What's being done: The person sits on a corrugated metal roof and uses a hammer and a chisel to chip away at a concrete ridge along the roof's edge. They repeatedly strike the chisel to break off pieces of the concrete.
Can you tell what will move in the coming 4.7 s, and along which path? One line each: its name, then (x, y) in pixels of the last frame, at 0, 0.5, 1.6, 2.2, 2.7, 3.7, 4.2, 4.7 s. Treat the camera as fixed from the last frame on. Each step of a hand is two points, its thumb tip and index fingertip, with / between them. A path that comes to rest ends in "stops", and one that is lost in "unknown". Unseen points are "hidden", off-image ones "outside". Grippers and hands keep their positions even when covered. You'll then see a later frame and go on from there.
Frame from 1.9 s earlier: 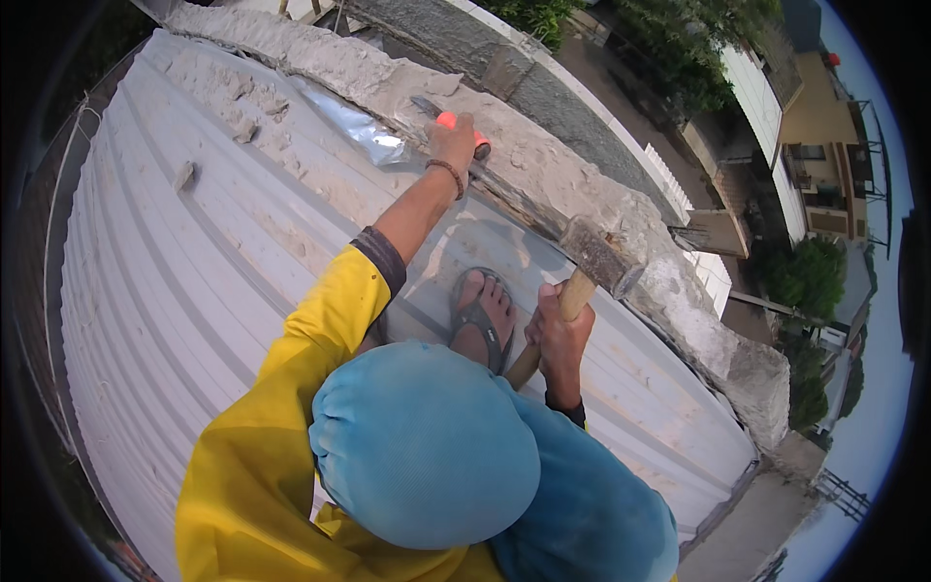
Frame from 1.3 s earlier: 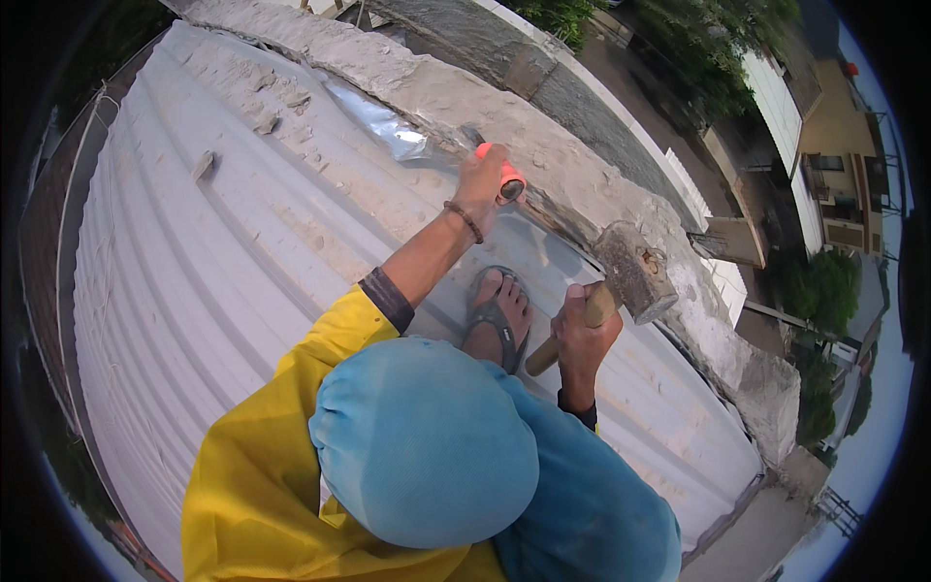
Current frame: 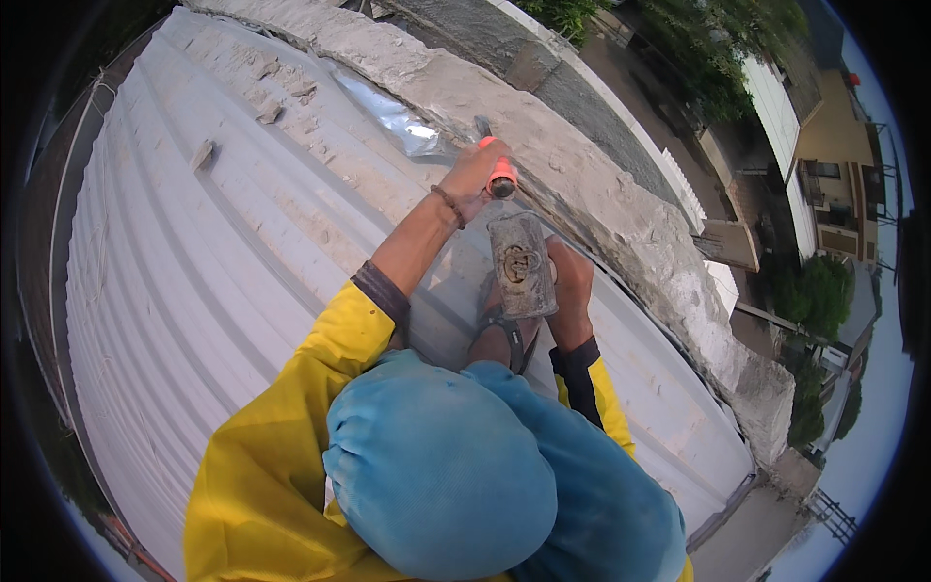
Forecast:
chisel with orange handle: (492, 157) (487, 148) (479, 153) (481, 153) (447, 163) (411, 236) (408, 237) (406, 243)
club hammer with wooden handle: (531, 268) (521, 239) (505, 286) (524, 276) (514, 277) (532, 264) (529, 267) (532, 258)
left hand: (508, 147)/(503, 153) (497, 142)/(496, 150) (489, 145)/(487, 150) (493, 150)/(487, 153) (454, 183)/(442, 167) (381, 299)/(367, 290) stops
right hand: (532, 264)/(540, 257) (510, 255)/(522, 241) (499, 279)/(508, 264) (518, 259)/(527, 250) (498, 286)/(502, 281) (514, 262)/(518, 278) stops

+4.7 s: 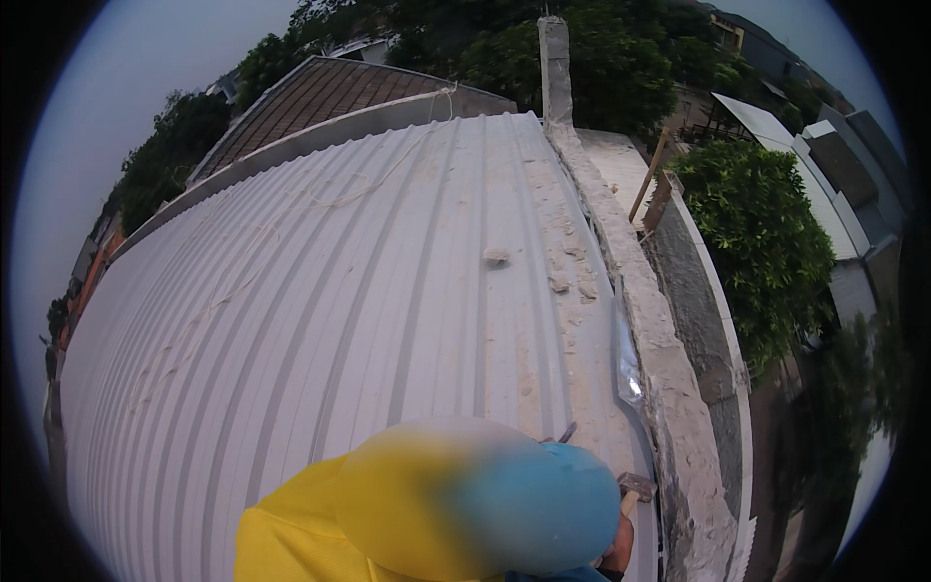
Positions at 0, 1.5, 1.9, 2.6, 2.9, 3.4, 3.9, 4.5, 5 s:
left hand: (518, 455)/(511, 444) (553, 454)/(545, 445) stops

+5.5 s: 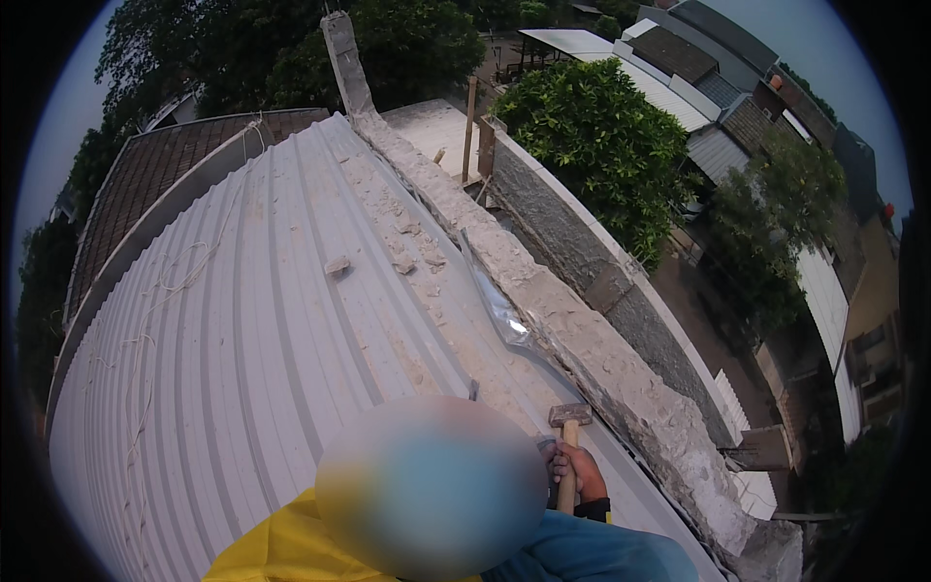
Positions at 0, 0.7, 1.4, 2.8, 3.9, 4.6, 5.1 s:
chisel with orange handle: (473, 393) (472, 393) (471, 392) (472, 393) (471, 392) (471, 394) (468, 412)

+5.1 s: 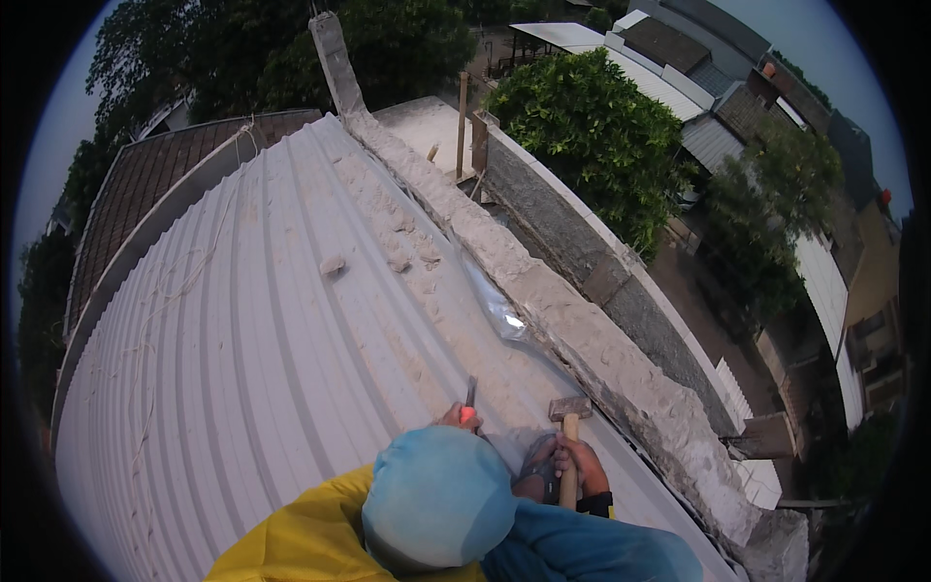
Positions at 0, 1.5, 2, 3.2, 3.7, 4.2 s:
chisel with orange handle: (468, 409) (485, 392) (546, 351) (545, 369) (531, 368) (489, 430)
left hand: (480, 420)/(466, 415) (496, 398)/(492, 393) (554, 349)/(552, 355) (553, 357)/(556, 361) (538, 366)/(541, 367) (492, 440)/(496, 423)

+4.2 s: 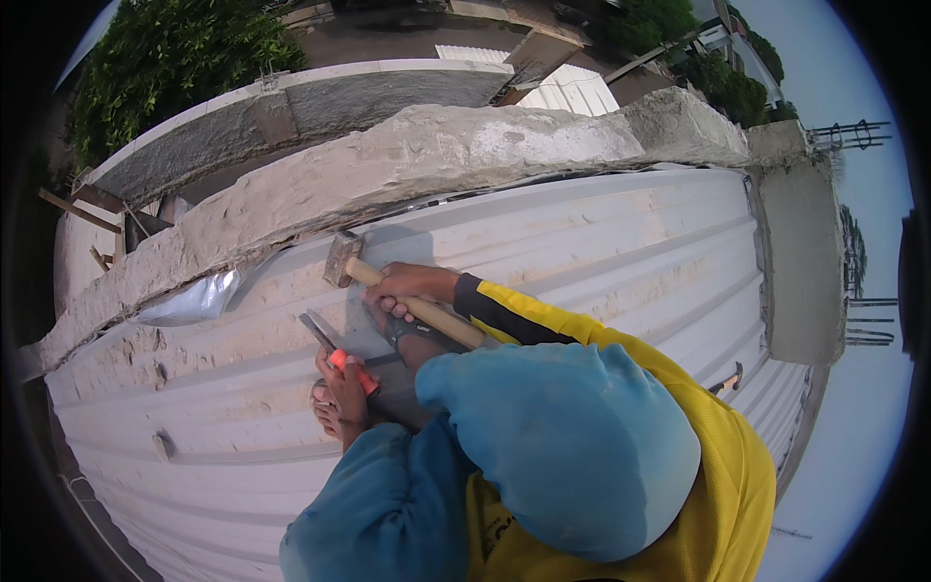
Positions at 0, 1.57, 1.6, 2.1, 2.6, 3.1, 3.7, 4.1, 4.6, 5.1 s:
chisel with orange handle: (337, 355) (308, 331) (310, 330) (248, 357) (335, 148) (524, 115) (510, 122) (504, 125) (508, 130) (514, 136)
club hammer with wooden handle: (381, 284) (727, 184) (720, 191) (567, 265) (542, 268) (549, 266) (643, 202) (647, 220) (589, 224) (616, 214)
left hand: (349, 357)/(333, 342) (329, 328)/(315, 317) (327, 324)/(314, 315) (245, 314)/(255, 335) (369, 100)/(346, 116) (549, 116)/(535, 110) (550, 137)/(516, 126) (533, 142)/(513, 131) (524, 153)/(510, 142) (526, 158)/(510, 147)
right hand: (368, 298)/(383, 301) (708, 129)/(701, 161) (699, 136)/(692, 168) (551, 265)/(551, 278) (532, 261)/(527, 268) (538, 259)/(537, 261) (637, 195)/(618, 192) (646, 215)/(632, 212) (585, 216)/(577, 217) (623, 204)/(614, 208)

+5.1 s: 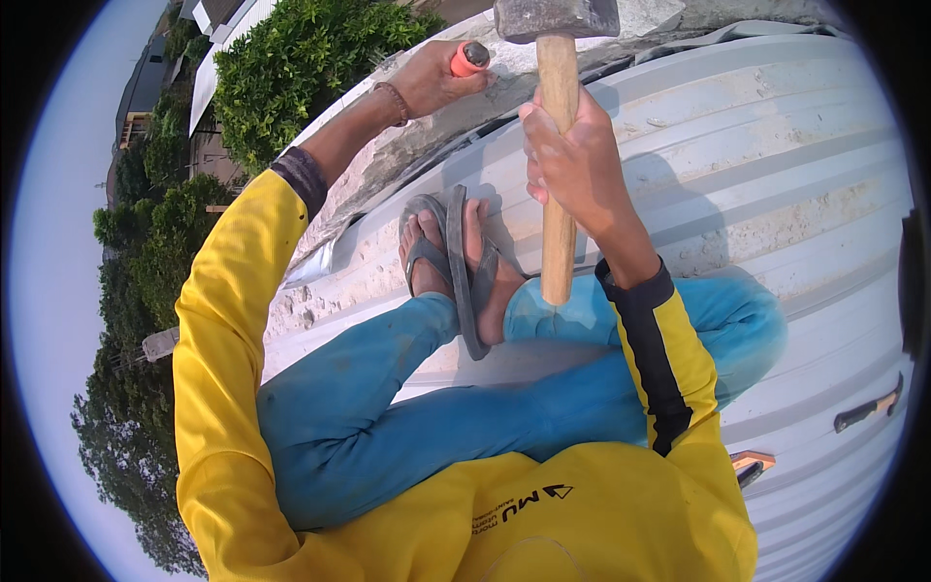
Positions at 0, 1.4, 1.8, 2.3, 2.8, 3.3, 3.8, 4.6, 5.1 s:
chisel with orange handle: (463, 64) (449, 65) (461, 70) (471, 66) (467, 67) (456, 69) (446, 71) (377, 73) (339, 52)
club hammer with wooden handle: (559, 109) (552, 126) (638, 113) (746, 192) (723, 165) (578, 105) (537, 140) (573, 107) (580, 102)
left hand: (488, 80)/(472, 75) (474, 91)/(462, 84) (481, 94)/(468, 83) (472, 98)/(458, 84) (477, 96)/(470, 82) (488, 95)/(472, 81) (477, 87)/(457, 82) (416, 47)/(391, 60) (373, 49)/(351, 57)
right hand: (552, 90)/(560, 100) (520, 124)/(529, 133) (607, 117)/(605, 128) (804, 108)/(793, 145) (750, 77)/(738, 100) (535, 106)/(550, 116) (501, 133)/(513, 132) (534, 112)/(545, 114) (539, 107)/(551, 107)

